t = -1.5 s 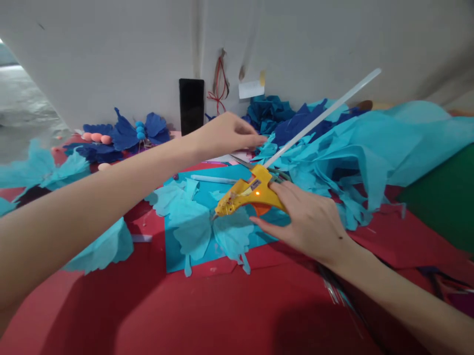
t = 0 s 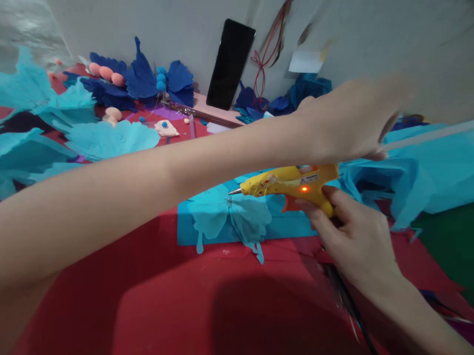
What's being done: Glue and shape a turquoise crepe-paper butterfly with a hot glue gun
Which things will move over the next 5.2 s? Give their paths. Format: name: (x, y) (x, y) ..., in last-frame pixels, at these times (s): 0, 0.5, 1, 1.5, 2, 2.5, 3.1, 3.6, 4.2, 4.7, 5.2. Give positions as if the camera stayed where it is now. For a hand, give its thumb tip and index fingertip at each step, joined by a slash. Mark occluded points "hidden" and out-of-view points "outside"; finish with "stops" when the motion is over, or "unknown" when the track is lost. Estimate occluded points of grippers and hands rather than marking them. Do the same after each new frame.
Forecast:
left hand: (379, 154)/(351, 163) (388, 145)/(347, 147) (346, 167)/(292, 165) (208, 245)/(219, 234) (207, 240)/(220, 228) (206, 241)/(217, 233) (209, 241)/(219, 231) (209, 242)/(221, 230) (208, 241)/(221, 230) (207, 241)/(220, 229) (216, 256)/(231, 238)
right hand: (304, 193)/(306, 202) (303, 197)/(315, 210) (293, 199)/(311, 201) (284, 202)/(316, 197) (290, 198)/(309, 200) (286, 201)/(297, 196) (285, 203)/(294, 193) (292, 202)/(302, 202) (290, 201)/(304, 201) (288, 200)/(310, 203) (287, 201)/(308, 185)

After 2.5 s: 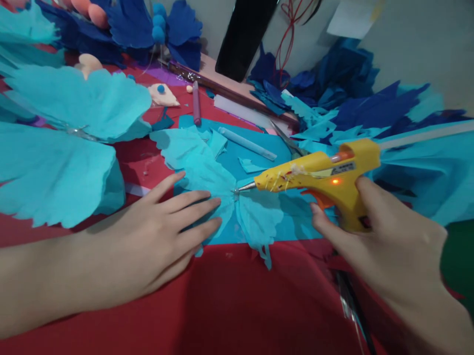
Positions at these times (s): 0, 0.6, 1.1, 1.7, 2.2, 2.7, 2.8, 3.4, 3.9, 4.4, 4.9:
yellow hot glue gun: (327, 174) (319, 176) (324, 176) (324, 178) (333, 176) (333, 172) (333, 170) (337, 169) (331, 172) (330, 173) (328, 175)
left hand: (206, 246)/(218, 232) (210, 247)/(221, 231) (209, 248)/(223, 229) (208, 245)/(224, 229) (207, 246)/(223, 227) (219, 267)/(237, 241) (243, 292)/(259, 263) (294, 290)/(281, 223) (295, 287)/(284, 224) stops
right hand: (314, 199)/(327, 193) (311, 201)/(322, 189) (321, 201)/(332, 202) (319, 200)/(336, 201) (316, 199)/(345, 204) (316, 199)/(345, 181) (326, 199)/(351, 174) (326, 195)/(347, 178) (323, 196)/(344, 178) (326, 197)/(345, 182) (326, 197)/(341, 188)

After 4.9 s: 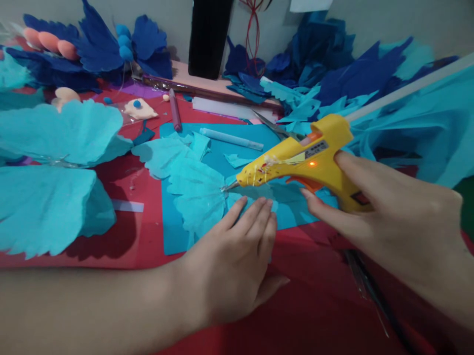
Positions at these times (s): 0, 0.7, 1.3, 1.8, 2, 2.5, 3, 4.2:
yellow hot glue gun: (305, 159) (305, 159) (306, 159) (310, 159) (309, 159) (309, 160) (316, 155) (308, 158)
right hand: (306, 182)/(322, 170) (305, 181)/(323, 161) (307, 183)/(324, 161) (307, 184)/(326, 161) (308, 187)/(323, 165) (307, 186)/(320, 169) (302, 186)/(325, 166) (296, 187)/(322, 164)

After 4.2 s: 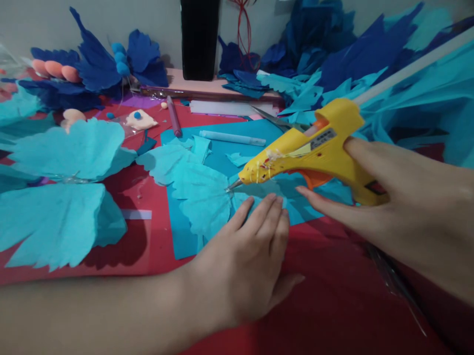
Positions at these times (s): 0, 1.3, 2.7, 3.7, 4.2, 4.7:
yellow hot glue gun: (312, 150) (306, 154) (303, 142) (346, 111) (308, 138) (307, 136)
turquoise crepe-paper butterfly: (230, 192) (230, 194) (237, 185) (232, 186) (230, 189) (226, 191)
left hand: (305, 274)/(286, 212) (306, 274)/(287, 213) (282, 304)/(251, 289) (207, 260)/(208, 212) (208, 290)/(230, 256) (184, 211)/(181, 201)
right hand: (302, 182)/(328, 155) (299, 185)/(326, 150) (317, 169)/(332, 130) (349, 140)/(356, 126) (302, 152)/(314, 153) (303, 150)/(308, 141)

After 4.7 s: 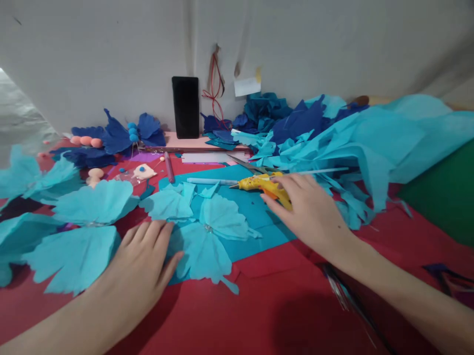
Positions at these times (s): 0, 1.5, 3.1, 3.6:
turquoise crepe-paper butterfly: (208, 229) (222, 283) (220, 277) (220, 274)
left hand: (177, 245)/(177, 237) (203, 319)/(198, 279) (201, 308)/(199, 276) (201, 307)/(202, 284)
right hand: (260, 196)/(267, 188) (243, 229)/(234, 230) (246, 236)/(246, 232) (238, 250)/(244, 238)

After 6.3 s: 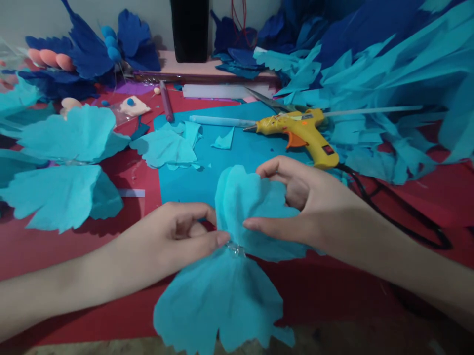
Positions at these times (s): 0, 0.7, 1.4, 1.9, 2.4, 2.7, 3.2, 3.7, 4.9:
turquoise crepe-paper butterfly: (236, 249) (235, 229) stops
left hand: (232, 247)/(208, 249) (233, 245)/(223, 240) (233, 243)/(229, 234) (229, 233)/(224, 235) (230, 233)/(221, 238) (228, 234)/(224, 236) (227, 235)/(223, 240) (225, 233)/(225, 239) (232, 234)/(227, 236)
right hand: (244, 222)/(254, 184) (248, 215)/(257, 174) (247, 209)/(258, 167) (245, 210)/(253, 160) stops

